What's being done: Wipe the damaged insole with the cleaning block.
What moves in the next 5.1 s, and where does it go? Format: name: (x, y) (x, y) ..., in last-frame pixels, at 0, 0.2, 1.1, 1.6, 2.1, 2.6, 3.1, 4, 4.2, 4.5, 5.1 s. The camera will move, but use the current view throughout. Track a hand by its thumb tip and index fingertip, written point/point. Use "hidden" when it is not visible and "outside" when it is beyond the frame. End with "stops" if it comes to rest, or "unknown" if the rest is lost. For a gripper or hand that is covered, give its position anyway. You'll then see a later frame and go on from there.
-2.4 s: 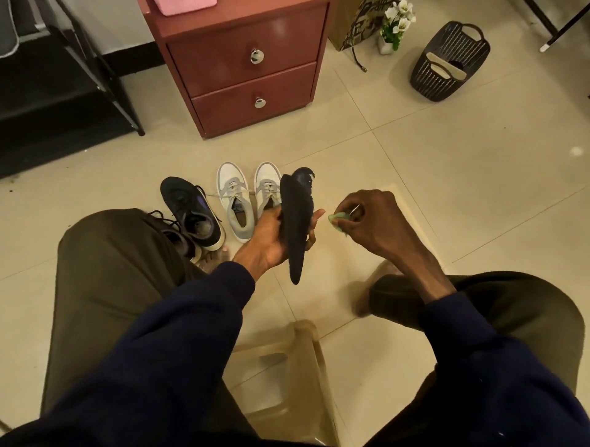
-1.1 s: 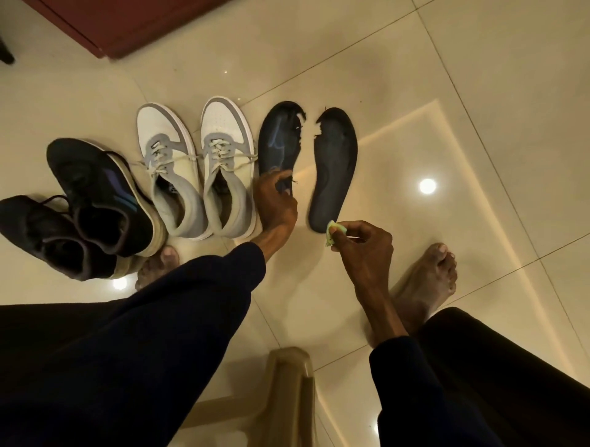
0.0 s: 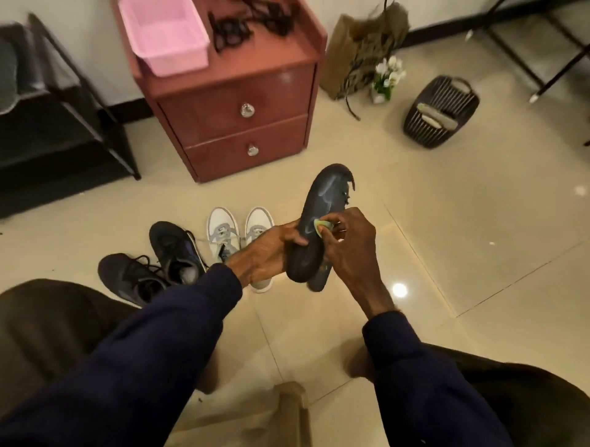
black torn insole with bluish marks: (316, 219) (302, 231) (290, 316) (288, 304) (291, 297) (286, 311) (289, 299) (291, 302) (293, 293) (291, 294) (288, 321)
small green cleaning block: (323, 226) (313, 232) (309, 297) (281, 322) (300, 298) (296, 303) (274, 320) (316, 302) (286, 320) (283, 328) (310, 304)
left hand: (310, 238)/(326, 230) (283, 220)/(315, 245) (269, 299)/(304, 322) (267, 296)/(295, 310) (268, 289)/(297, 304) (269, 294)/(296, 315) (268, 297)/(292, 313) (267, 290)/(291, 296) (266, 290)/(290, 296) (266, 292)/(290, 300) (274, 300)/(301, 317)
right hand: (321, 226)/(324, 223) (309, 236)/(313, 229) (303, 300)/(312, 289) (273, 325)/(277, 318) (297, 302)/(303, 293) (282, 311)/(287, 301) (270, 323)/(273, 314) (302, 307)/(307, 302) (284, 318)/(291, 313) (277, 329)/(281, 325) (304, 301)/(309, 295)

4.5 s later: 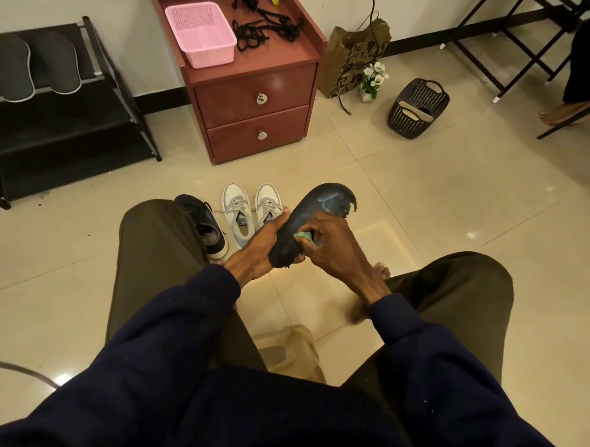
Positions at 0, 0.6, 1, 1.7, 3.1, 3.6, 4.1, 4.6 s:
black torn insole with bluish marks: (307, 217) (306, 234) (303, 235) (306, 228) (299, 215) stops
small green cleaning block: (303, 237) (322, 221) (316, 224) (319, 220) (302, 232) (299, 238) (289, 247) (307, 229)
left hand: (291, 211)/(305, 224) (297, 216)/(315, 231) (296, 218)/(313, 232) (292, 214)/(311, 225) (284, 209)/(299, 218) (282, 208)/(296, 215) stops
right hand: (299, 237)/(302, 235) (318, 218)/(321, 215) (312, 223)/(315, 221) (313, 223)/(315, 218) (305, 236)/(306, 232) (297, 243)/(299, 239) (292, 246)/(295, 243) (307, 232)/(311, 228)

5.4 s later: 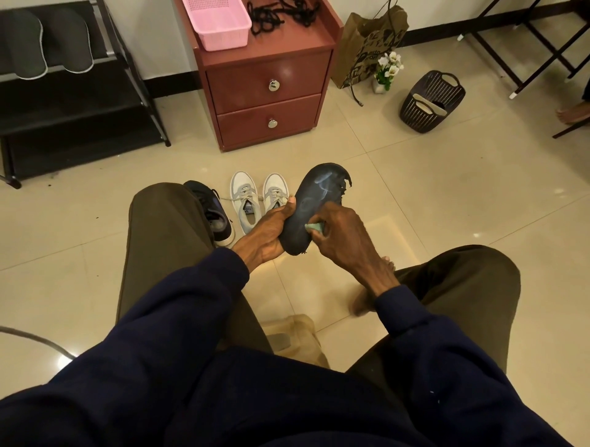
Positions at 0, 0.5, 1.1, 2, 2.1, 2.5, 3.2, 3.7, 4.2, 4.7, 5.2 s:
black torn insole with bluish marks: (311, 205) (314, 205) (313, 209) (324, 212) (326, 211) (326, 212) (313, 223) (314, 219) (315, 216) (314, 220) (311, 227)
small green cleaning block: (313, 228) (300, 240) (321, 221) (305, 230) (303, 230) (299, 237) (324, 222) (317, 229) (318, 221) (334, 216) (324, 213)
left hand: (295, 198)/(306, 205) (296, 199)/(306, 207) (300, 203)/(308, 210) (308, 215)/(316, 223) (308, 214)/(317, 224) (306, 212)/(316, 223) (302, 206)/(321, 222) (302, 206)/(316, 219) (302, 205)/(317, 219) (301, 205)/(315, 218) (307, 210)/(321, 221)
right hand: (309, 232)/(313, 228) (300, 240)/(302, 236) (312, 229)/(315, 226) (302, 233)/(301, 228) (304, 229)/(304, 224) (299, 236)/(300, 232) (322, 228)/(323, 227) (318, 231)/(317, 229) (316, 225)/(318, 225) (330, 219)/(329, 215) (324, 215)/(325, 211)

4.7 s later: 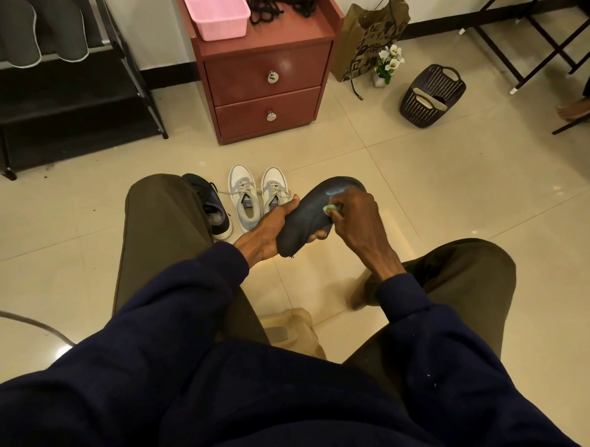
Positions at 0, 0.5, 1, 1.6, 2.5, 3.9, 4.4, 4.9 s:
black torn insole with bluish marks: (313, 213) (309, 220) (309, 221) (315, 206) (312, 200) (318, 196) (316, 197) (313, 200)
small green cleaning block: (332, 209) (323, 206) (319, 212) (304, 228) (312, 213) (297, 220) (292, 227) (289, 236)
left hand: (300, 198)/(314, 211) (305, 203)/(319, 214) (305, 205)/(316, 215) (301, 200)/(313, 210) (295, 194)/(308, 204) (301, 197)/(312, 206) (298, 194)/(311, 204) (295, 192)/(304, 203)
right hand: (329, 212)/(328, 209) (322, 209)/(324, 204) (313, 217)/(313, 214) (302, 227)/(306, 228) (312, 217)/(316, 214) (294, 222)/(295, 217) (291, 232)/(289, 229) (288, 239)/(285, 237)

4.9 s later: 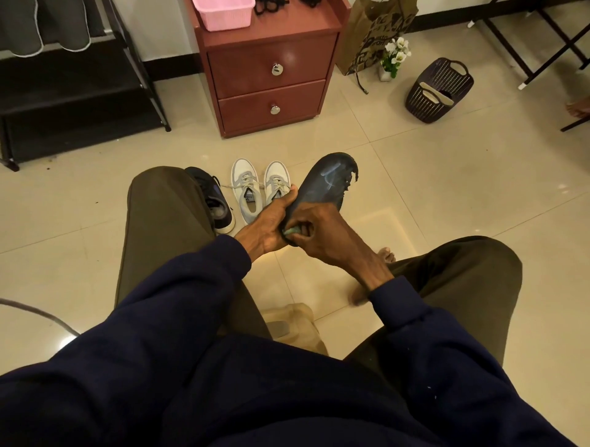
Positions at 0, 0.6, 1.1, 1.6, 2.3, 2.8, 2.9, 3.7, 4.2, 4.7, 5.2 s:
black torn insole with bluish marks: (317, 194) (313, 195) (313, 191) (316, 197) (311, 198) (317, 194) (315, 197) (323, 198) (318, 204) (314, 205) (314, 209)
small green cleaning block: (292, 230) (308, 224) (307, 218) (293, 227) (323, 214) (305, 225) (303, 230) (305, 219) (293, 236) (313, 227) (329, 213)
left hand: (299, 186)/(308, 198) (296, 188)/(309, 197) (298, 189)/(312, 197) (304, 199)/(314, 206) (299, 192)/(315, 198) (302, 192)/(323, 203) (301, 191)/(322, 202) (309, 201)/(320, 212) (307, 202)/(315, 215) (305, 198)/(318, 207) (305, 199)/(317, 207)
right hand: (292, 234)/(289, 232) (306, 225)/(306, 226) (301, 225)/(301, 225) (294, 232)/(291, 228) (317, 224)/(317, 218) (304, 228)/(304, 225) (303, 228)/(304, 226) (301, 222)/(299, 219) (293, 239)/(290, 238) (316, 227)/(318, 225) (327, 221)/(330, 218)

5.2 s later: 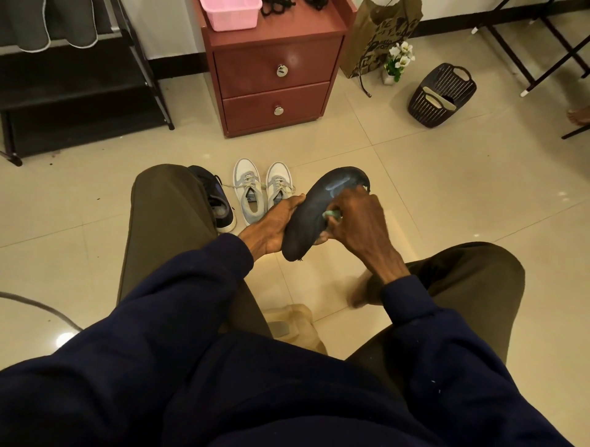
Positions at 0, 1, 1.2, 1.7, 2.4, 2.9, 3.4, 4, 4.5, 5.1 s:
black torn insole with bluish marks: (316, 210) (321, 202) (317, 205) (325, 199) (321, 199) (320, 199) (327, 193) (321, 199) (321, 197) (322, 208)
small green cleaning block: (331, 215) (302, 230) (318, 216) (325, 210) (303, 237) (320, 217) (307, 216) (300, 239) (315, 222) (331, 205)
right hand: (329, 223)/(332, 220) (300, 233)/(300, 231) (317, 218)/(321, 219) (321, 213)/(324, 210) (302, 239)/(298, 237) (317, 221)/(319, 220) (305, 219)/(303, 218) (300, 242)/(296, 242) (318, 222)/(318, 221) (323, 210)/(323, 206)

